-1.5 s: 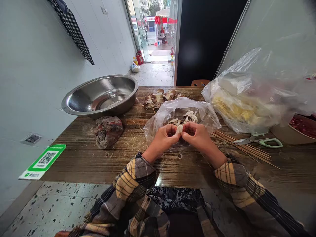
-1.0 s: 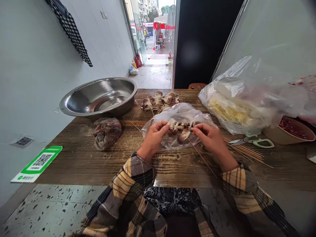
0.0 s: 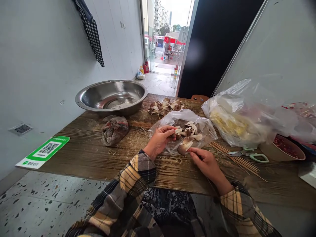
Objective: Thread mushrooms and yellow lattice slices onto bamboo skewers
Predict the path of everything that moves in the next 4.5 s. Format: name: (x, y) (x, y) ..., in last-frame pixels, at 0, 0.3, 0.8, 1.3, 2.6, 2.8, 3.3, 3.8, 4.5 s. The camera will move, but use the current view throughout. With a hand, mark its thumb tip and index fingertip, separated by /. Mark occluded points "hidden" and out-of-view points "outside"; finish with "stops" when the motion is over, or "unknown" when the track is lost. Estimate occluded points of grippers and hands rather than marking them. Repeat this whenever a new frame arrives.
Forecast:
bamboo skewer with mushrooms: (194, 158) (194, 158) (194, 158) (194, 157) (193, 157) (192, 157) (199, 148) (200, 147) (196, 151)
oyster mushroom piece: (178, 131) (179, 131) (180, 131) (181, 132) (183, 138) (183, 138) (188, 135) (190, 134) (187, 137)
left hand: (177, 131)/(177, 130) (178, 131)/(177, 130) (178, 132)/(176, 131) (180, 133)/(178, 133) (184, 136)/(182, 139) (184, 137)/(181, 140) (176, 128)/(177, 128) (180, 136)/(178, 136) (181, 132)/(179, 125)
right hand: (192, 153)/(186, 151) (191, 153)/(185, 151) (191, 152)/(185, 151) (191, 151)/(186, 150) (189, 150)/(186, 151) (189, 150)/(185, 150) (196, 146)/(193, 145) (199, 144)/(195, 143) (194, 147)/(189, 148)

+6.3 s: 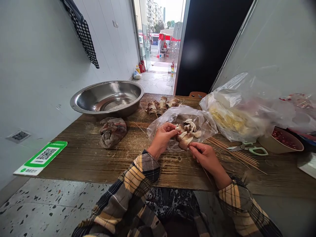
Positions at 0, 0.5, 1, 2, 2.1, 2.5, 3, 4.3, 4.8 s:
bamboo skewer with mushrooms: (193, 152) (193, 152) (193, 151) (196, 145) (200, 141) (204, 139) (200, 139) (196, 145) (194, 148)
oyster mushroom piece: (183, 138) (185, 139) (185, 139) (189, 135) (193, 132) (197, 128) (194, 129) (190, 135) (186, 137)
oyster mushroom piece: (179, 128) (181, 133) (183, 132) (186, 130) (189, 128) (193, 124) (192, 126) (188, 131) (184, 133)
left hand: (180, 131)/(176, 130) (182, 134)/(179, 134) (183, 130)/(184, 133) (181, 128)/(182, 128) (177, 125)/(178, 125) (177, 127)/(181, 127) (177, 129)/(176, 128) (181, 127)/(179, 129) (177, 124)/(174, 123)
right hand: (190, 147)/(186, 149) (190, 147)/(188, 151) (189, 146)/(187, 150) (194, 143)/(191, 142) (199, 141)/(195, 140) (203, 138)/(199, 137) (200, 139)/(195, 138) (196, 142)/(192, 142) (192, 145)/(188, 145)

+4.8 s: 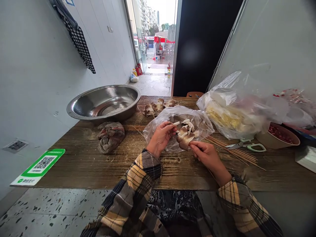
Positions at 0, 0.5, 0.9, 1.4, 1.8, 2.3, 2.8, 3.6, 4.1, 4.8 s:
bamboo skewer with mushrooms: (192, 148) (192, 148) (193, 148) (192, 148) (192, 148) (192, 148) (192, 147) (192, 147) (191, 147) (200, 140)
oyster mushroom piece: (175, 124) (175, 124) (176, 124) (175, 124) (176, 125) (176, 125) (179, 126) (181, 130) (181, 130) (186, 127)
left hand: (175, 126)/(172, 125) (175, 125)/(173, 125) (174, 125)/(172, 122) (174, 125)/(173, 123) (176, 127)/(174, 125) (177, 126)/(174, 126) (179, 128)/(176, 128) (180, 127)/(181, 131) (181, 129)/(180, 134) (172, 122)/(175, 123)
right hand: (190, 146)/(187, 146) (190, 146)/(187, 145) (190, 145)/(187, 146) (190, 145)/(187, 146) (190, 146)/(187, 145) (190, 146)/(187, 145) (191, 145)/(187, 145) (190, 145)/(187, 145) (190, 146)/(187, 146) (198, 140)/(196, 142)

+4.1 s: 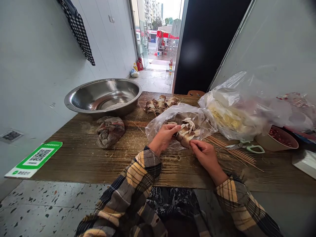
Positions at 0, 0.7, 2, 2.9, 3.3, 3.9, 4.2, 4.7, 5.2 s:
bamboo skewer with mushrooms: (192, 145) (201, 139) (197, 141) (191, 146) (192, 146) (193, 145) stops
oyster mushroom piece: hidden hidden (177, 125) (178, 125) (179, 124) (181, 123) (181, 123) (183, 124) (184, 128)
left hand: (183, 127)/(181, 132) (174, 119)/(177, 121) (180, 129)/(177, 127) (176, 121)/(174, 123) (178, 123)/(174, 123) (181, 124)/(176, 125) (180, 126)/(176, 126) (180, 127)/(178, 126) (181, 130)/(181, 129)
right hand: (191, 144)/(187, 145) (200, 139)/(196, 141) (197, 140)/(193, 142) (191, 145)/(188, 148) (191, 145)/(188, 147) stops

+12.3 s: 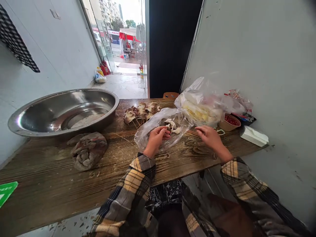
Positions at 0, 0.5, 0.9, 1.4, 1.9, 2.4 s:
bare bamboo skewer: hidden hidden hidden (197, 130) (192, 134) (208, 125)
left hand: (166, 129)/(168, 129) (158, 124)/(157, 120) (159, 128)/(160, 126) (163, 132)/(166, 131) (164, 136)/(166, 135) (162, 133)/(166, 134)
right hand: (197, 131)/(194, 129) (206, 138)/(202, 135) (207, 136)/(205, 134) (205, 132)/(203, 132) (198, 135)/(198, 137) (214, 132)/(211, 131)

